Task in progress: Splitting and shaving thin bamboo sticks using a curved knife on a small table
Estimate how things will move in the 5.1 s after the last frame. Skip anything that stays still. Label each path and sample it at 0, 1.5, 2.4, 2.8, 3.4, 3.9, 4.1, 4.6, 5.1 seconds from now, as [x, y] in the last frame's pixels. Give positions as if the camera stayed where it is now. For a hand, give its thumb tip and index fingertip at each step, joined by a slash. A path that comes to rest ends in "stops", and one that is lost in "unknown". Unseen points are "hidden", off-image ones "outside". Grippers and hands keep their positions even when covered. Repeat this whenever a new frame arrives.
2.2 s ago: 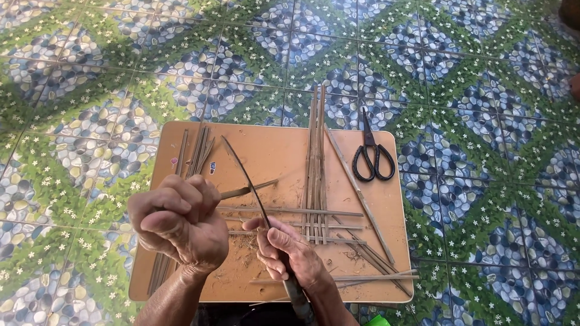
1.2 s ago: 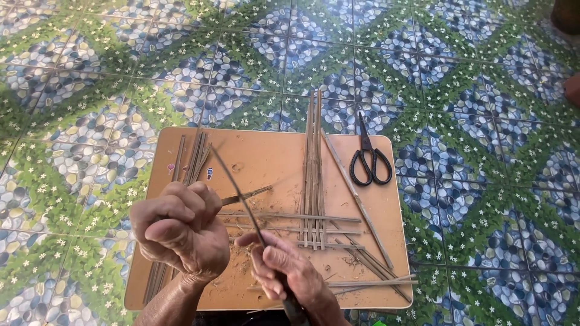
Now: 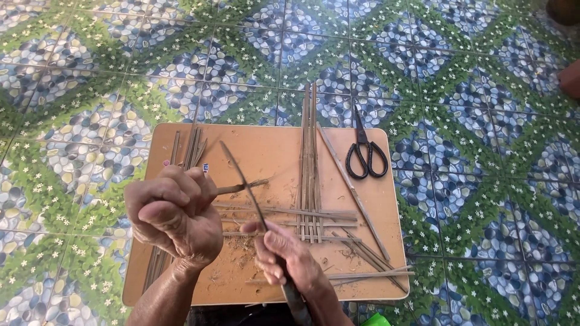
curved knife: [264, 225] [262, 225] [262, 229] [262, 228] [273, 220] [272, 218] [272, 216] [276, 216] [256, 228]
thick bamboo stick: [220, 191] [220, 190] [220, 189] [220, 188] [224, 184] [224, 184] [226, 184] [210, 192] [182, 216]
left hand: [152, 216]/[176, 197] [154, 211]/[176, 192] [154, 210]/[178, 192] [153, 210]/[175, 191] [163, 200]/[184, 182] [164, 205]/[182, 186] [168, 206]/[189, 183] [211, 198]/[197, 164] [183, 207]/[189, 230]
right hand: [268, 235]/[244, 228] [266, 234]/[244, 226] [268, 242]/[244, 232] [267, 242]/[242, 231] [274, 222]/[254, 219] [273, 220]/[253, 217] [273, 216]/[256, 213] [279, 217]/[261, 215] [264, 246]/[241, 231]

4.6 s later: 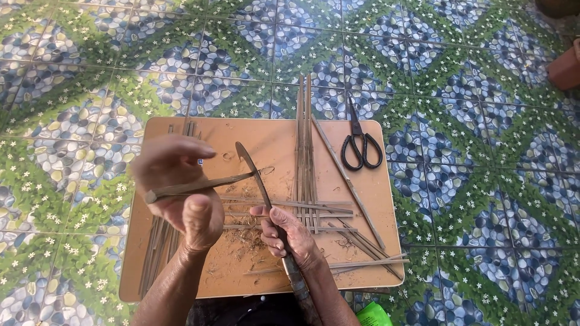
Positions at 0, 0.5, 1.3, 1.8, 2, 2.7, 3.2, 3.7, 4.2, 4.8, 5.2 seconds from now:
curved knife: [270, 210] [249, 222] [257, 214] [237, 224] [255, 208] [267, 207] [280, 210] [270, 219] [275, 218] [262, 218] [313, 196]
thick bamboo stick: [201, 185] [173, 210] [180, 235] [179, 234] [171, 247] [146, 263] [105, 241] [124, 199] [174, 160] [196, 167] [147, 178]
left hand: [202, 191]/[186, 156] [173, 201]/[180, 225] [163, 288]/outside [153, 290]/outside [143, 311]/[125, 323] [128, 305]/outside outside/[71, 249] [40, 206]/[106, 191] [149, 154]/[141, 137] [164, 171]/[179, 153] [28, 188]/[40, 170]
right hand: [273, 210]/[254, 209] [258, 239]/[235, 226] [264, 239]/[242, 218] [252, 255]/[229, 230] [261, 233]/[243, 212] [269, 207]/[253, 203] [289, 223]/[260, 210] [279, 238]/[250, 218] [281, 237]/[257, 217] [269, 236]/[245, 219] [324, 218]/[292, 198]

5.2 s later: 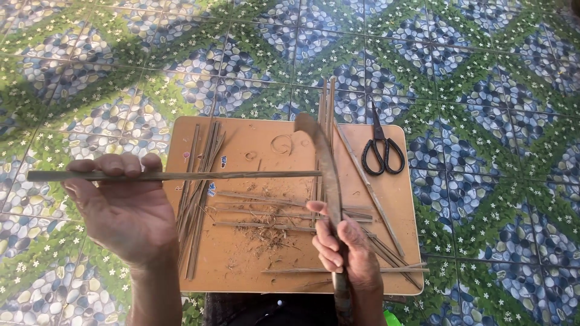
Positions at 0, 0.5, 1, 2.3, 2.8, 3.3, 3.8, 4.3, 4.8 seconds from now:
curved knife: [333, 201] [348, 200] [350, 199] [351, 204] [366, 196] [369, 195] [338, 183] [344, 193] [354, 189]
thick bamboo stick: [174, 176] [215, 191] [210, 196] [220, 210] [251, 226] [266, 250] [253, 243] [274, 254] [283, 247]
left hand: [72, 180]/[82, 164] [115, 178]/[125, 175] [104, 193]/[116, 188] [123, 201]/[134, 197] [164, 237]/[179, 234] [221, 297]/[238, 305] [209, 182]/[211, 171] [261, 163]/[253, 157] [298, 146]/[307, 129]
right hand: [342, 224]/[311, 202] [360, 227]/[325, 192] [365, 221]/[324, 192] [364, 229]/[323, 206] [377, 220]/[339, 204] [380, 219]/[341, 207] [359, 204]/[311, 196] [361, 211]/[323, 202] [370, 210]/[333, 200]

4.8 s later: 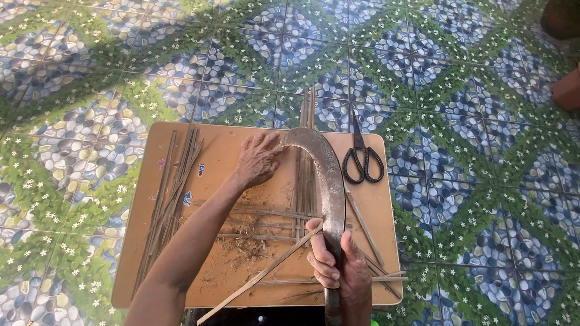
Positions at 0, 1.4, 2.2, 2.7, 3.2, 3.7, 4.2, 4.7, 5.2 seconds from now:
curved knife: [333, 210] [325, 221] [294, 228] [230, 254] [241, 243] [259, 234] [258, 236] [284, 221] [290, 217]
thick bamboo stick: [261, 274] [259, 284] [242, 310] outside [229, 320] [234, 313] [232, 316] [238, 305] [100, 228]
left hand: [277, 160]/[286, 143] [258, 176]/[260, 176] [301, 211]/[299, 207] [358, 269]/[371, 260] [279, 164]/[278, 164] [286, 171]/[286, 167] [283, 170]/[284, 170] [253, 274]/[273, 286] [97, 241]/[124, 234]
right hand: [349, 233]/[312, 222] [341, 241]/[304, 231] [319, 271]/[275, 261] [276, 303]/[233, 298] [281, 292]/[240, 290] [293, 281]/[252, 275] [291, 284]/[252, 276] [310, 259]/[268, 253] [311, 246]/[269, 238]

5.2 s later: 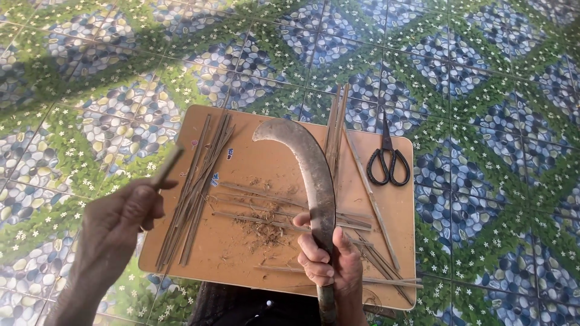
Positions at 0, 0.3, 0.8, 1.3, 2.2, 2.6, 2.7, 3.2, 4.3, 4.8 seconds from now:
curved knife: [322, 201] [314, 200] [337, 183] [324, 186] [300, 188] [312, 183] [325, 179] [354, 172] [306, 170] [334, 178]
thick bamboo stick: [152, 186] [177, 178] [193, 208] [35, 139] [197, 236] [228, 232] [240, 233] [153, 166] [280, 191] [308, 191]
left hand: [149, 196]/[170, 195] [175, 192]/[189, 188] [227, 210]/[232, 197] [57, 138]/[55, 132] [242, 229]/[239, 219] [252, 232]/[248, 220] [241, 222]/[239, 210] [121, 161]/[119, 145] [296, 182]/[292, 173] [308, 183]/[315, 174]
right hand: [340, 231]/[299, 218] [334, 224]/[294, 214] [358, 207]/[313, 182] [344, 212]/[302, 201] [325, 218]/[283, 186] [343, 220]/[319, 243] [357, 219]/[322, 226] [376, 213]/[319, 179] [344, 236]/[289, 180] [364, 248]/[319, 190]

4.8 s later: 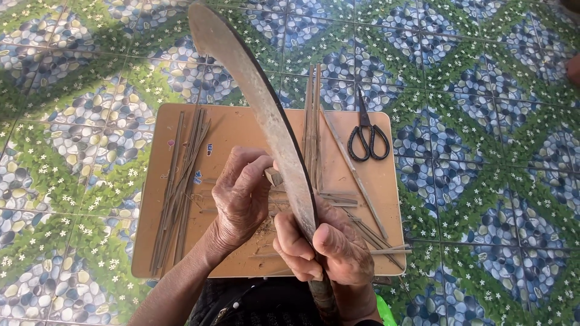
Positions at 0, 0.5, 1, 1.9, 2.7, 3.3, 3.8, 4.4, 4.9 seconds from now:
curved knife: [288, 161] [284, 167] [277, 170] [288, 178] [226, 207] [229, 209] [233, 206] [262, 190] [272, 181]
thick bamboo stick: [272, 178] [273, 181] [271, 181] [244, 189] [246, 185] [246, 187] [248, 187] [260, 195] [271, 188]
left hand: [271, 170]/[276, 160] [272, 173]/[276, 164] [275, 175]/[277, 163] [226, 198]/[263, 192] [196, 156]/[218, 165] [217, 160]/[222, 170] [255, 202]/[260, 202] [256, 190]/[273, 197] [269, 187]/[275, 200]
right hand: [323, 229]/[277, 176] [316, 235]/[278, 167] [308, 244]/[278, 169] [313, 222]/[271, 181] [252, 278]/[241, 186] [254, 282]/[243, 191] [258, 284]/[247, 184] [285, 258]/[263, 181] [301, 256]/[274, 182]

